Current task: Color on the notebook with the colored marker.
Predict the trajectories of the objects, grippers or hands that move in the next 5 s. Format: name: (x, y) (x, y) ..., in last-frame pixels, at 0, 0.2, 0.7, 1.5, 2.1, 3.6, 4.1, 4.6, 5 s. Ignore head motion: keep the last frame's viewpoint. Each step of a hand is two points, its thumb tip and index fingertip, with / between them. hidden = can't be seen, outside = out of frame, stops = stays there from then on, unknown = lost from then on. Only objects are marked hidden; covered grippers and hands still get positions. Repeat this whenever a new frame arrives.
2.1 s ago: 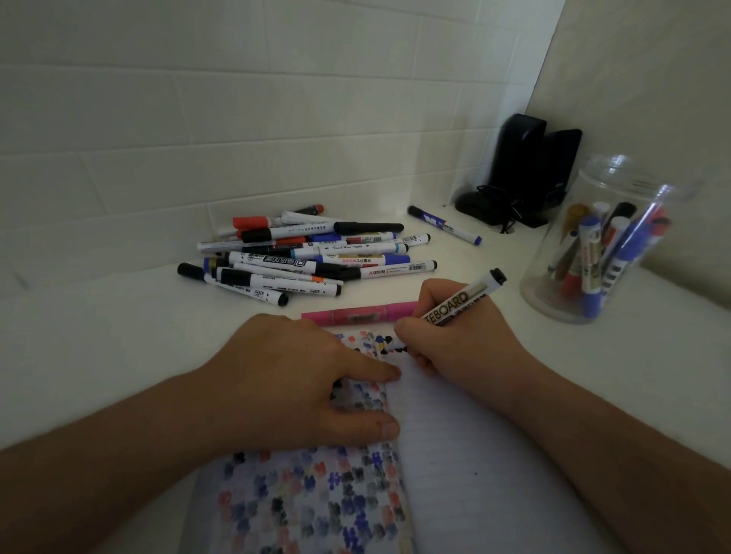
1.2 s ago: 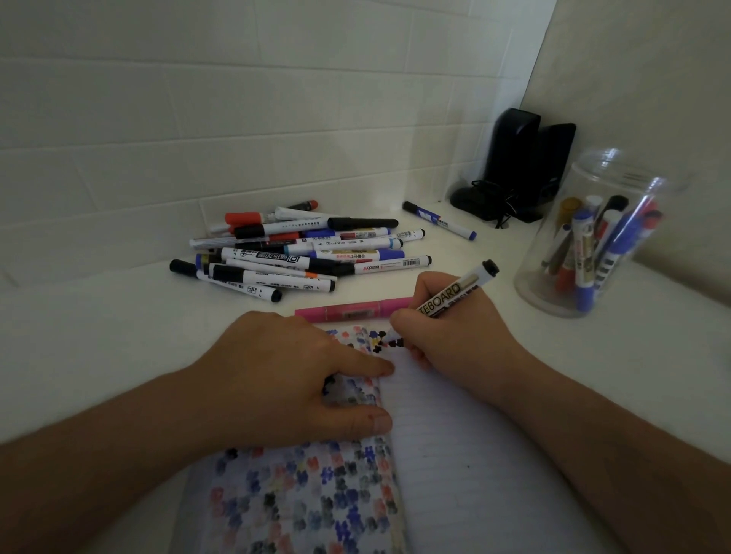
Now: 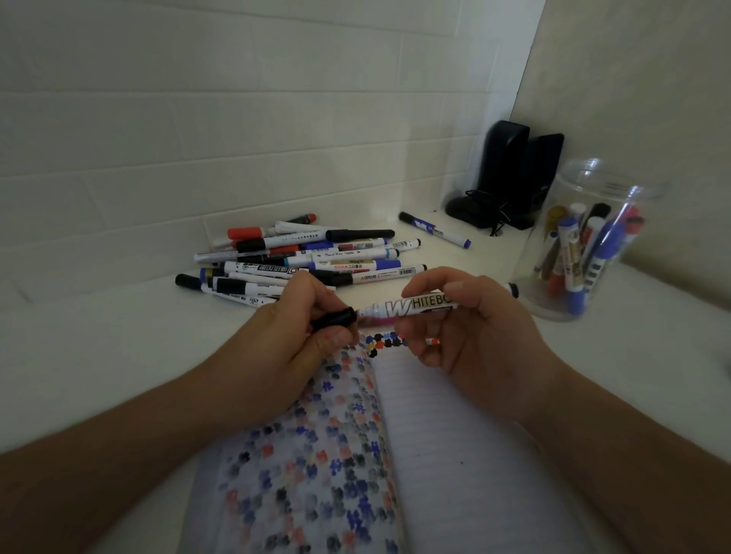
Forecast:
white whiteboard marker with large lettering and black cap: (432, 303) (411, 311) (400, 296) (509, 198) (654, 150) hidden hidden hidden hidden
pink highlighter marker: (368, 321) (368, 321) (368, 321) (368, 321) (368, 309) (388, 300) (422, 297) (444, 295) (445, 297)
left hand: (348, 328)/(344, 310) (349, 332)/(351, 318) (340, 321)/(346, 296) (389, 277)/(378, 274) (369, 305)/(365, 295) (400, 308)/(385, 279) (396, 297)/(395, 291) (425, 317)/(428, 318) (427, 312)/(433, 320)
right hand: (438, 298)/(405, 299) (411, 295)/(402, 307) (409, 276)/(386, 288) (493, 253)/(469, 239) (719, 81)/(691, 94) (401, 306)/(397, 300) (439, 305)/(441, 288) (409, 276)/(429, 298) (404, 287)/(445, 308)

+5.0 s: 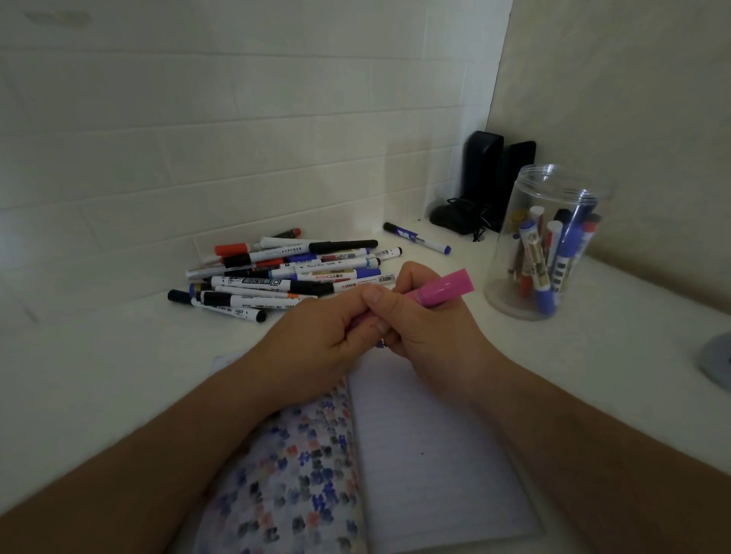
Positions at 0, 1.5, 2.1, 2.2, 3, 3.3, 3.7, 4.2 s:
pink highlighter marker: (411, 300) (420, 288) (388, 308) (387, 308) stops
left hand: (388, 314)/(396, 321) (366, 369)/(352, 343) stops
right hand: (367, 291)/(402, 309) (389, 285)/(395, 298) (369, 329)/(388, 329) (369, 328)/(388, 330) (371, 334)/(393, 332) (367, 332)/(388, 333) (371, 329)/(392, 331) (369, 336)/(389, 335)

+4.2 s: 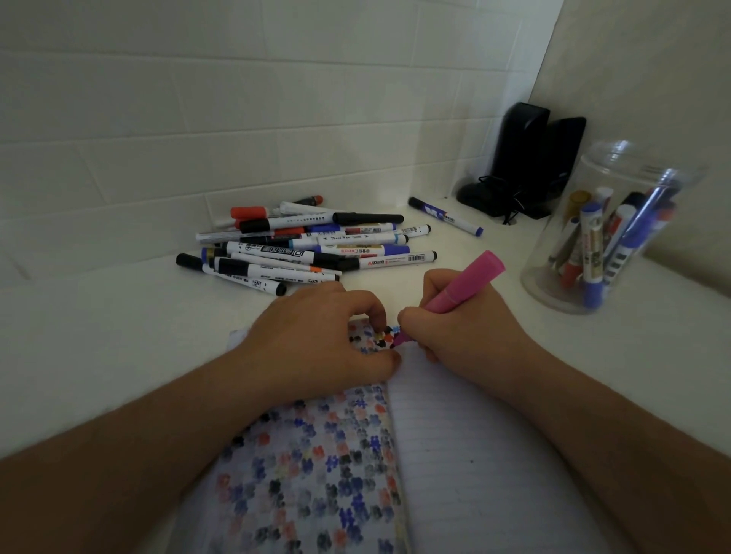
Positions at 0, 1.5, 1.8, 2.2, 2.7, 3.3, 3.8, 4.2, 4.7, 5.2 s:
pink highlighter marker: (450, 297) (460, 296) hidden outside outside stops
slim white marker with black cap: (231, 275) (231, 275) (231, 275) (231, 275) (231, 275) (217, 289) (178, 288) (375, 268) (455, 294) (510, 270)
left hand: (403, 356)/(387, 323) (372, 313)/(378, 289) (303, 277)/(313, 263) outside (170, 301)/(176, 275) (162, 290)/(183, 276) (119, 291)/(146, 282) (322, 271)/(332, 277) (427, 317)/(425, 321) (400, 356)/(393, 296)
right hand: (405, 320)/(429, 321) (423, 275)/(391, 291) (356, 343)/(353, 292) (317, 437)/(300, 383) (332, 388)/(318, 374) (342, 384)/(323, 374) (342, 379)/(322, 368) (400, 300)/(381, 265) (408, 285)/(429, 299) (455, 252)/(465, 271)

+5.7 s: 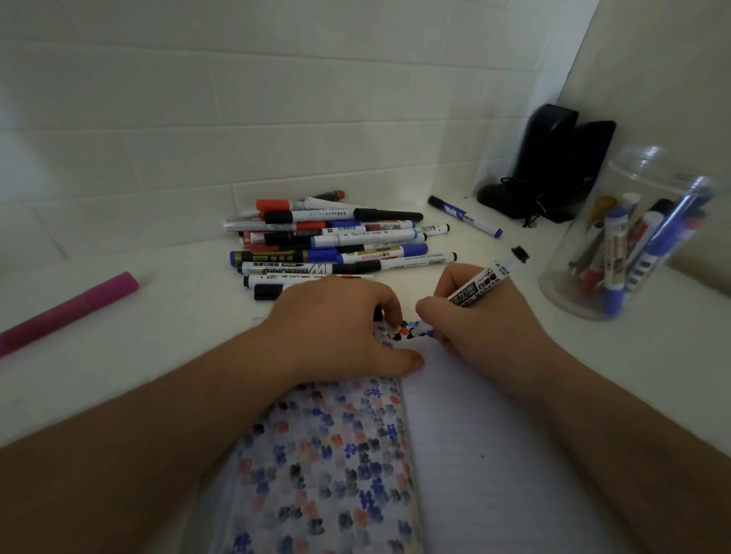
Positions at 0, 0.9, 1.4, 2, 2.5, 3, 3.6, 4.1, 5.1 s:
slim white marker with black cap: (471, 291) (468, 296) (466, 297) (472, 295) (470, 294) (500, 282) (466, 265) (465, 266) outside
left hand: (429, 362)/(402, 320) (423, 364)/(405, 317) (423, 363)/(403, 318) (424, 361)/(403, 318) (423, 363)/(400, 313) (398, 311)/(395, 299) (401, 282)/(418, 260) (404, 282)/(416, 258) (426, 334)/(441, 308)
right hand: (423, 310)/(440, 316) (427, 310)/(445, 317) (426, 313)/(446, 318) (429, 308)/(448, 314) (424, 310)/(445, 314) (451, 280)/(465, 281) (479, 248)/(448, 260) (469, 251)/(444, 262) outside

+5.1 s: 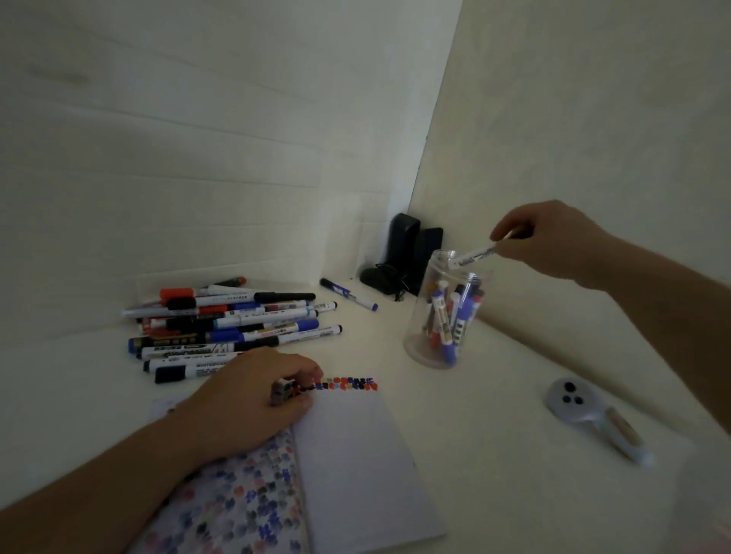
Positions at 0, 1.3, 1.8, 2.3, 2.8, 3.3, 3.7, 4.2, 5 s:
white whiteboard marker with barcode and black cap: (200, 370) (242, 364) (266, 345) (313, 369) (322, 379) (379, 341) (376, 344) (353, 355) (349, 358)
left hand: (314, 393)/(325, 370) (248, 362)/(253, 346) (267, 350)/(270, 341) (307, 381)/(290, 359) (306, 390)/(306, 375) (278, 359)/(300, 370) (307, 409)/(305, 382) (312, 405)/(306, 386) (311, 404)/(306, 385)
right hand: (496, 246)/(495, 241) (293, 342)/(293, 334) (278, 347)/(271, 352) (307, 378)/(301, 368) (308, 379)/(298, 374) (378, 324)/(367, 325) (340, 333)/(344, 350) (321, 372)/(337, 373) (321, 378)/(334, 379)

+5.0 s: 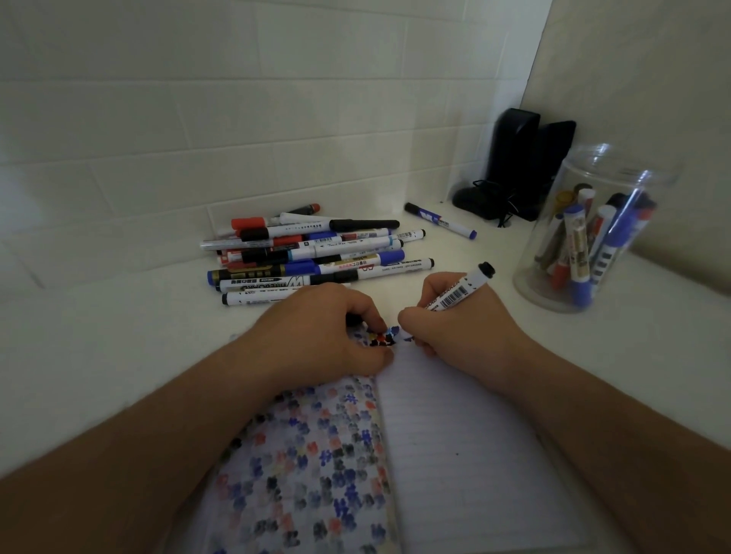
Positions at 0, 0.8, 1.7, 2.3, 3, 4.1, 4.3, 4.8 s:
white whiteboard marker with barcode and black cap: (447, 298) (443, 301) (471, 283) (456, 281) (429, 284) (677, 129) (628, 149) hidden
left hand: (397, 350)/(390, 327) (396, 354)/(389, 325) (382, 318)/(385, 311) (374, 299)/(382, 281) (372, 305)/(378, 289) (398, 328)/(411, 300) (394, 330)/(409, 301) (393, 327)/(408, 311)
right hand: (408, 319)/(424, 322) (404, 320)/(421, 323) (417, 290)/(438, 289) (452, 274)/(426, 280) (428, 267)/(428, 282) (680, 101)/(696, 60) (618, 135)/(652, 98) (634, 134)/(646, 179)

